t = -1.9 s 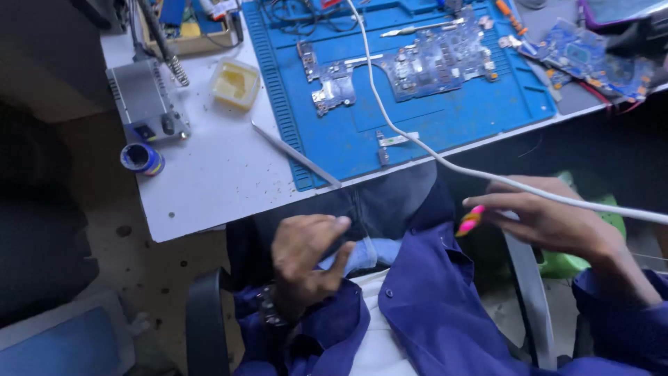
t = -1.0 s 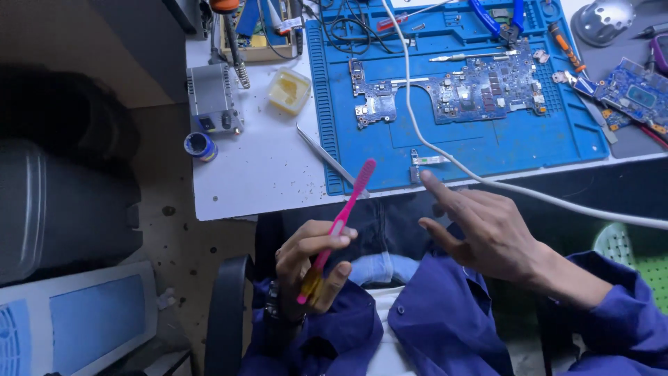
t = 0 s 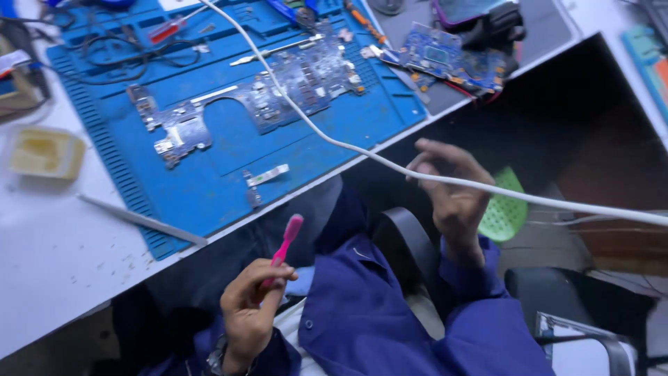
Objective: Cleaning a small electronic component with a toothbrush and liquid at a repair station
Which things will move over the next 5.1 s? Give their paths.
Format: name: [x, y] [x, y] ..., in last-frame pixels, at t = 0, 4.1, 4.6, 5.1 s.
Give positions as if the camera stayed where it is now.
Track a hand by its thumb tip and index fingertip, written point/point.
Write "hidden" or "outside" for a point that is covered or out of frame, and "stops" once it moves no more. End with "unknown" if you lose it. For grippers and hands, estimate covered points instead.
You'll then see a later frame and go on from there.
pink toothbrush: [278, 261] [218, 247] [226, 249] [256, 239]
clear plastic bottle: hidden hidden [370, 46] [331, 64]
left hand: [284, 278]/[291, 274] [225, 266]/[227, 249] [231, 272]/[235, 255] [267, 275]/[268, 246]

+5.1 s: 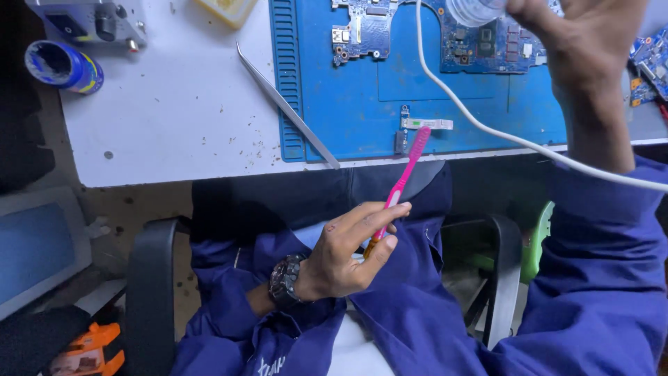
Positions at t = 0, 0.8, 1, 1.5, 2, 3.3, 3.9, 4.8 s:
pink toothbrush: [396, 194] [492, 203] [488, 187] [498, 170] [461, 149] [471, 132] [466, 139] [493, 119]
small circuit board with white ribbon cable: [405, 129] [405, 129] [409, 125] [405, 126] [408, 158] [408, 146] [409, 150] [410, 138]
clear plastic bottle: [575, 15] [475, 12] stops
left hand: [391, 236]/[405, 208] [420, 151]/[397, 139] [394, 126]/[381, 144] [372, 114]/[376, 148] [386, 134]/[382, 144] [380, 150]/[392, 141] [382, 149]/[392, 140] [398, 134]/[399, 124]

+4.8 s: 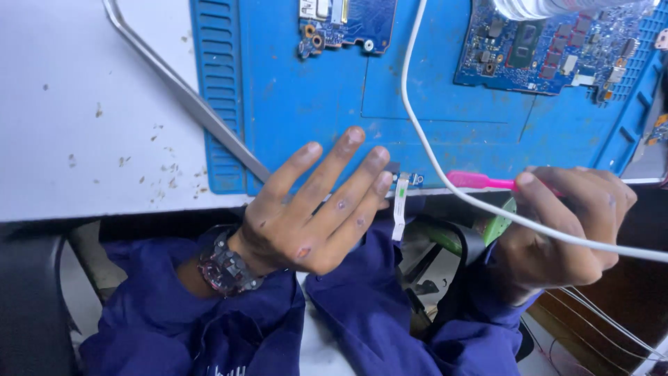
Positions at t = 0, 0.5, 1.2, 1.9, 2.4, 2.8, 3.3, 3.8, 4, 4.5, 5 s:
pink toothbrush: [514, 185] [487, 195] [486, 179] [466, 177] [467, 191] [471, 197] [479, 185] [467, 189] [464, 192] [483, 183] [465, 195]
small circuit board with white ribbon cable: [403, 181] [402, 165] [408, 158] [405, 185] [406, 226] [407, 228] [411, 222] [405, 227] [404, 227] [407, 219] [405, 227]
left hand: [390, 190]/[394, 175] [395, 176]/[391, 170] [393, 175]/[397, 166] [394, 193]/[394, 180] [404, 236]/[395, 201] [401, 239]/[392, 206] [404, 238]/[395, 202] stops
right hand: [545, 182]/[519, 180] [511, 199]/[498, 184] [491, 173]/[483, 170] [469, 181]/[470, 174] [483, 180]/[481, 184] [487, 186]/[481, 192] [483, 180]/[477, 186] [480, 179]/[472, 182] [479, 180]/[471, 181] [492, 181]/[480, 184] [485, 178]/[480, 185]

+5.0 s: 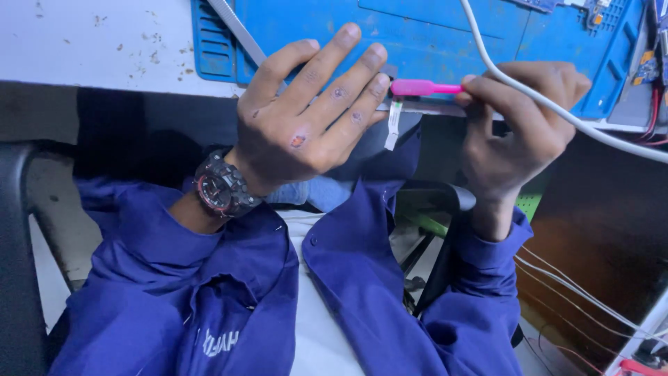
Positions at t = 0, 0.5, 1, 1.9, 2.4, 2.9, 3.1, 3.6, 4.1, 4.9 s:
pink toothbrush: [459, 90] [484, 67] [444, 103] [470, 102] [433, 103] [427, 78] [420, 96] [430, 110] [443, 89] [429, 88]
small circuit board with white ribbon cable: [397, 98] [398, 88] [396, 108] [409, 77] [402, 83] [400, 77] [394, 79] [394, 79] [406, 72] [400, 75]
left hand: [395, 106]/[387, 77] [393, 111]/[387, 76] [395, 107]/[395, 70] [399, 93]/[392, 79] [380, 107]/[395, 83] [375, 114]/[391, 83] [373, 113]/[392, 82] [372, 101]/[386, 81] [381, 104]/[396, 83] [377, 100]/[389, 80]
right hand: [480, 66]/[476, 75] [491, 61]/[485, 67] [467, 89]/[445, 99] [483, 121]/[480, 92] [448, 143]/[435, 108] [446, 119]/[431, 89] [447, 136]/[422, 105] [445, 131]/[430, 109] [455, 136]/[438, 101] [450, 128]/[429, 100]

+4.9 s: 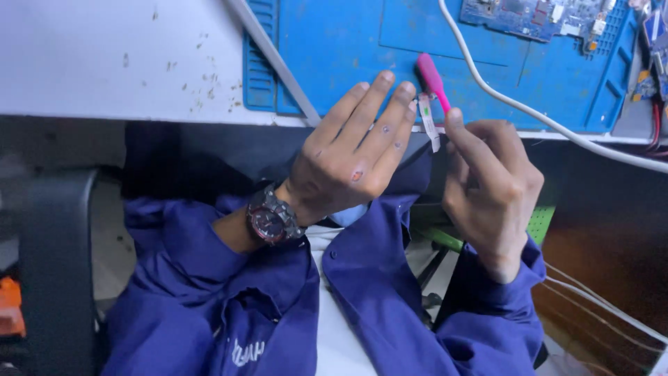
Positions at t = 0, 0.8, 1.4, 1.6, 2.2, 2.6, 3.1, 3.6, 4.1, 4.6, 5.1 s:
pink toothbrush: [447, 109] [440, 114] [448, 104] [443, 121] [439, 119] [459, 120] [440, 110] [438, 123] [445, 131] [452, 124] [452, 109]
right hand: [467, 143]/[447, 119] [455, 149]/[443, 125] [468, 140]/[450, 115] [469, 159]/[445, 128] [470, 189]/[443, 132] [486, 165]/[456, 128] [462, 159]/[445, 121] [467, 163]/[441, 132] [472, 160]/[450, 127] [474, 160]/[449, 127] [474, 148]/[456, 115]

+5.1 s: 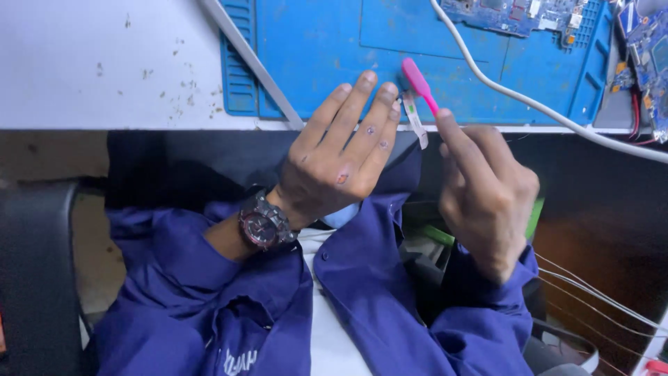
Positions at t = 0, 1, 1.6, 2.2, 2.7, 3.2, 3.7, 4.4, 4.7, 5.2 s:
pink toothbrush: [435, 110] [430, 126] [423, 128] [427, 116] [436, 137] [451, 105] [427, 107] [455, 113] [452, 122] [434, 102]
right hand: [459, 148]/[439, 116] [456, 158]/[437, 126] [456, 171]/[432, 130] [459, 165]/[432, 127] [479, 175]/[450, 128] [465, 144]/[447, 114] [453, 147]/[434, 116] [466, 152]/[448, 118] [468, 159]/[449, 121] [456, 139]/[442, 109]

